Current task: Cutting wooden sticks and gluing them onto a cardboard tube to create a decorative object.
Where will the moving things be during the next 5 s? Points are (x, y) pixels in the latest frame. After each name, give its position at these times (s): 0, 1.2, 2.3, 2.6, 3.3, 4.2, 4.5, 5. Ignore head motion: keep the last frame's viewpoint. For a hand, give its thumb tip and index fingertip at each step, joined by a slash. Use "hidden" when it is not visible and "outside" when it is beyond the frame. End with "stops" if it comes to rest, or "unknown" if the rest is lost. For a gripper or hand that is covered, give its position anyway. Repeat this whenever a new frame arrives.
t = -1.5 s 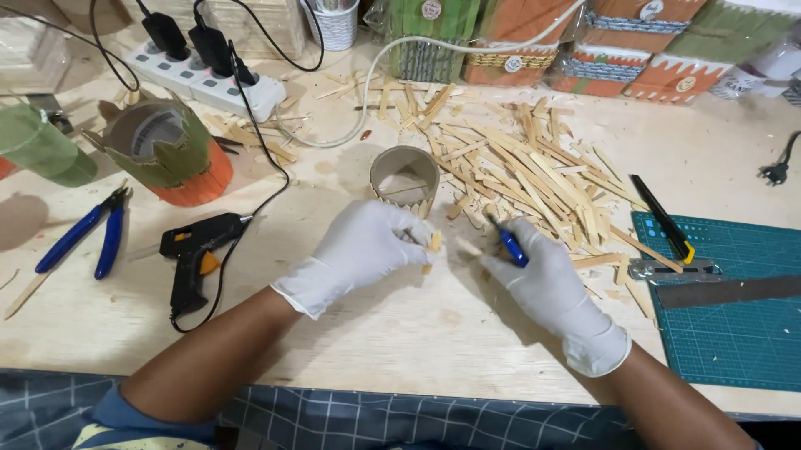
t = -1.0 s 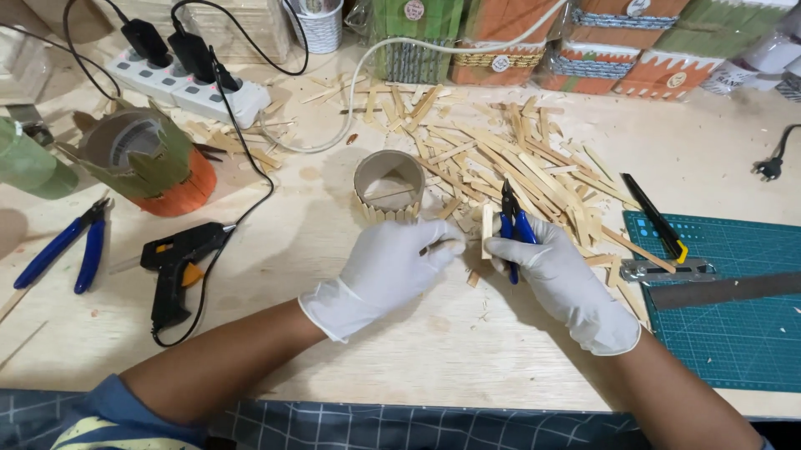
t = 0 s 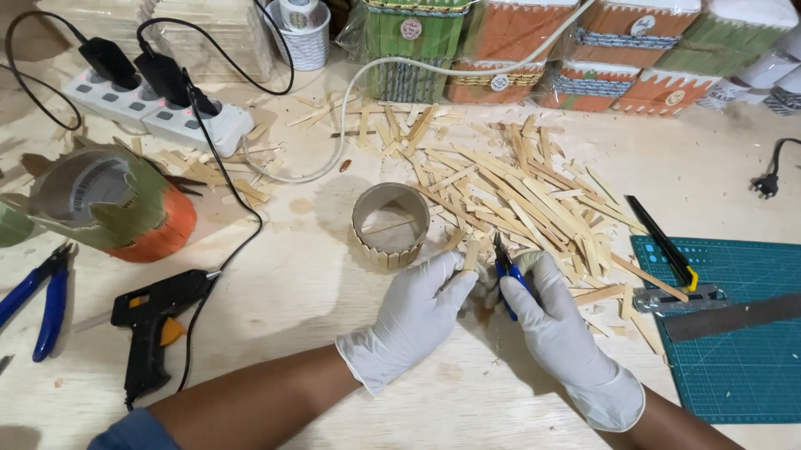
blue-handled flush cutters: (507, 269) (504, 278) (513, 296) (522, 273) (526, 270) (500, 288) (504, 293) (500, 285)
flat wooden stick: (471, 256) (476, 267) (485, 282) (477, 269) (490, 288) (473, 268) (474, 272) (477, 275)
left hand: (470, 273)/(464, 285) (473, 289)/(479, 307) (479, 303)/(480, 324) (471, 292)/(485, 297) (483, 286)/(490, 305) (474, 284)/(479, 285) (475, 288)/(482, 289) (476, 291)/(483, 278)
right hand: (506, 282)/(507, 281) (500, 289)/(497, 252) (492, 294)/(509, 313) (505, 276)/(505, 288) (499, 286)/(500, 289) (497, 300)/(496, 288) (494, 298)/(484, 269) (498, 300)/(491, 308)

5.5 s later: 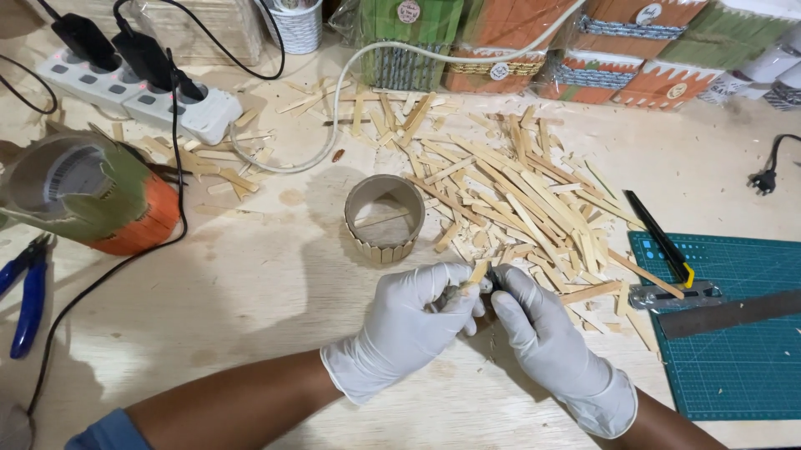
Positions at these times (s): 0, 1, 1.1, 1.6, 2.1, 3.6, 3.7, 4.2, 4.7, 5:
blue-handled flush cutters: (496, 283) (505, 294) (506, 297) (509, 289) (501, 290) (507, 295) (510, 295) (528, 265) (529, 273) (519, 263)
flat wooden stick: (476, 275) (478, 275) (480, 277) (473, 275) (471, 267) (480, 285) (479, 285) (482, 281) (488, 282) (467, 250)
left hand: (476, 290)/(483, 283) (476, 293)/(481, 282) (477, 297)/(483, 284) (471, 290)/(475, 295) (468, 282)/(473, 285) (477, 302)/(477, 305) (475, 301)/(474, 314) (478, 284)/(478, 294) (486, 296)/(489, 285) (466, 267)/(464, 257)
right hand: (497, 296)/(491, 306) (493, 300)/(498, 308) (493, 299)/(501, 307) (492, 290)/(501, 303) (495, 299)/(499, 277) (494, 298)/(496, 309) (497, 293)/(506, 311) (494, 278)/(494, 279) (494, 277)/(496, 263) (511, 270)/(508, 246)

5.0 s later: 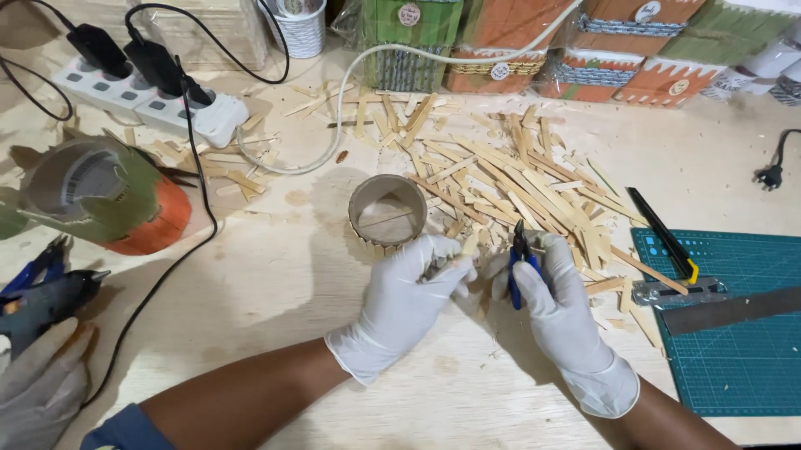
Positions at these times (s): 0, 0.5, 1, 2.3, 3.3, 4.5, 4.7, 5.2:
blue-handled flush cutters: (521, 259) (497, 270) (498, 272) (514, 267) (490, 301) (489, 294) stops
flat wooden stick: (468, 246) (474, 256) (474, 258) (483, 269) (463, 307) (399, 238) hidden hidden
left hand: (467, 263)/(465, 253) (470, 273)/(470, 267) (471, 274)/(470, 271) (480, 285)/(477, 285) (463, 309)/(470, 321) (387, 262)/(388, 244) (280, 203)/(269, 173) (274, 170)/(265, 160)
right hand: (512, 266)/(510, 243) (506, 287)/(501, 276) (505, 287)/(502, 277) (514, 278)/(504, 290) (517, 315)/(509, 272) (414, 227)/(416, 216) (389, 133)/(399, 121) (415, 136)/(422, 127)

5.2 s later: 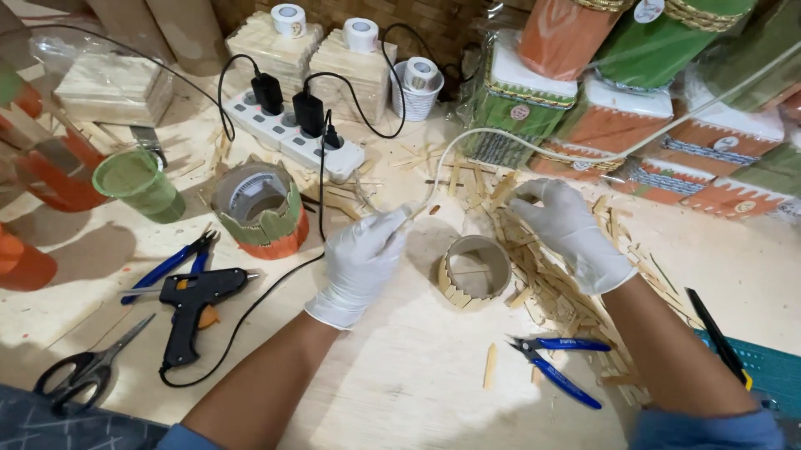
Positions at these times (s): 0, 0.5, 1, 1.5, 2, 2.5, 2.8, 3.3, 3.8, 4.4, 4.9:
black hot glue gun: (195, 300) (195, 300) (195, 300) (195, 300) (209, 279) (339, 282) (492, 225) (489, 265) (491, 272) stops
flat wooden stick: hidden hidden (406, 212) outside outside (300, 410) (385, 252) (414, 232) (423, 252) stops
left hand: (407, 220)/(406, 212) (416, 230)/(413, 226) (394, 234)/(393, 245) outside outside (296, 436)/(317, 435) (389, 277)/(388, 263) (414, 254)/(415, 251) (417, 291)/(422, 293) (416, 288)/(421, 283) (417, 291)/(424, 276)
right hand: (508, 208)/(514, 200) (405, 211)/(408, 202) (345, 394)/(344, 375) (181, 398)/(235, 367) (210, 318)/(203, 285) (372, 303)/(366, 246) (492, 260)/(484, 250) (461, 282)/(471, 300) (482, 292)/(482, 314) (483, 291)/(488, 329) (482, 292)/(480, 321)

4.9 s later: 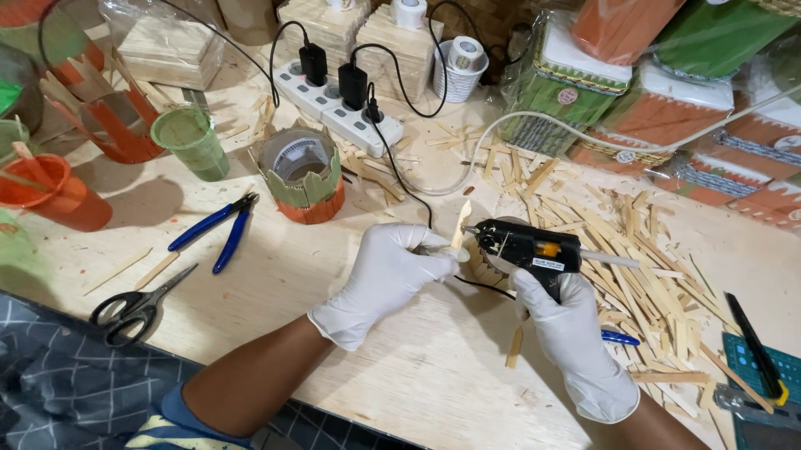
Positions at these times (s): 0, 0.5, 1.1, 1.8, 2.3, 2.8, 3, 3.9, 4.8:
black hot glue gun: (532, 249) (531, 250) (520, 264) (498, 281) (485, 285) (420, 288) (384, 268) (392, 261) (400, 248)
flat wooden stick: (461, 226) (459, 227) (454, 228) (453, 237) (446, 240) (398, 187) (397, 215) (393, 281) (403, 247)
left hand: (454, 262)/(462, 248) (453, 261)/(462, 248) (443, 262)/(443, 266) (437, 263)/(436, 266) (429, 272)/(432, 264) (383, 225)/(378, 234) (379, 255)/(381, 267) (368, 318)/(368, 321) (390, 285)/(392, 278)
right hand: (517, 271)/(512, 300) (515, 273)/(515, 304) (506, 286)/(511, 263) (505, 290)/(507, 252) (525, 273)/(506, 259) (429, 318)/(432, 293) (396, 294)/(405, 258) (407, 298)/(380, 246) unknown

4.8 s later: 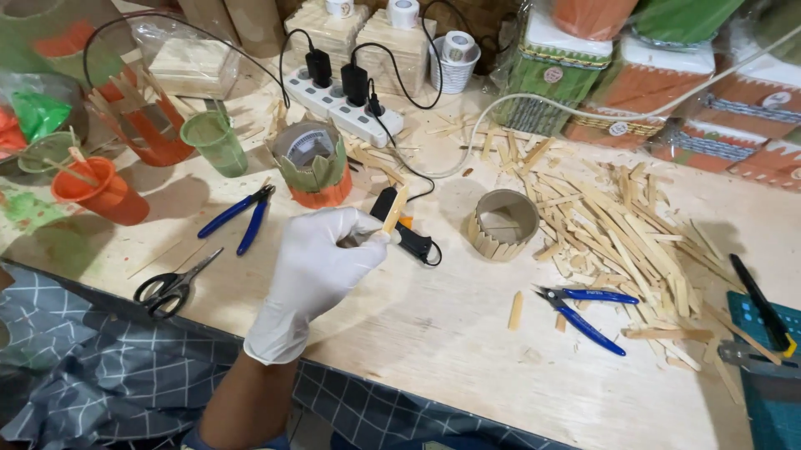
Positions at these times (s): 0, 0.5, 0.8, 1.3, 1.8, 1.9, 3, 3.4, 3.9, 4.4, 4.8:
cardboard tube with glued sticks: (502, 224) (502, 224) (502, 224) (502, 224) (502, 224) (502, 224) (545, 234) (547, 239) (547, 245) stops
flat wooden stick: (394, 210) (496, 232) (507, 220) (575, 233) (594, 242) (607, 232) (566, 238) (562, 236) (547, 241) stops
left hand: (384, 244)/(386, 238) (469, 255)/(474, 262) (483, 247)/(483, 259) (550, 262)/(558, 268) (571, 266)/(578, 269) (562, 243)/(566, 250) (557, 268)/(549, 250) (559, 267)/(548, 247) (559, 247)/(547, 250) (556, 255)/(551, 253) (556, 256)/(552, 256)

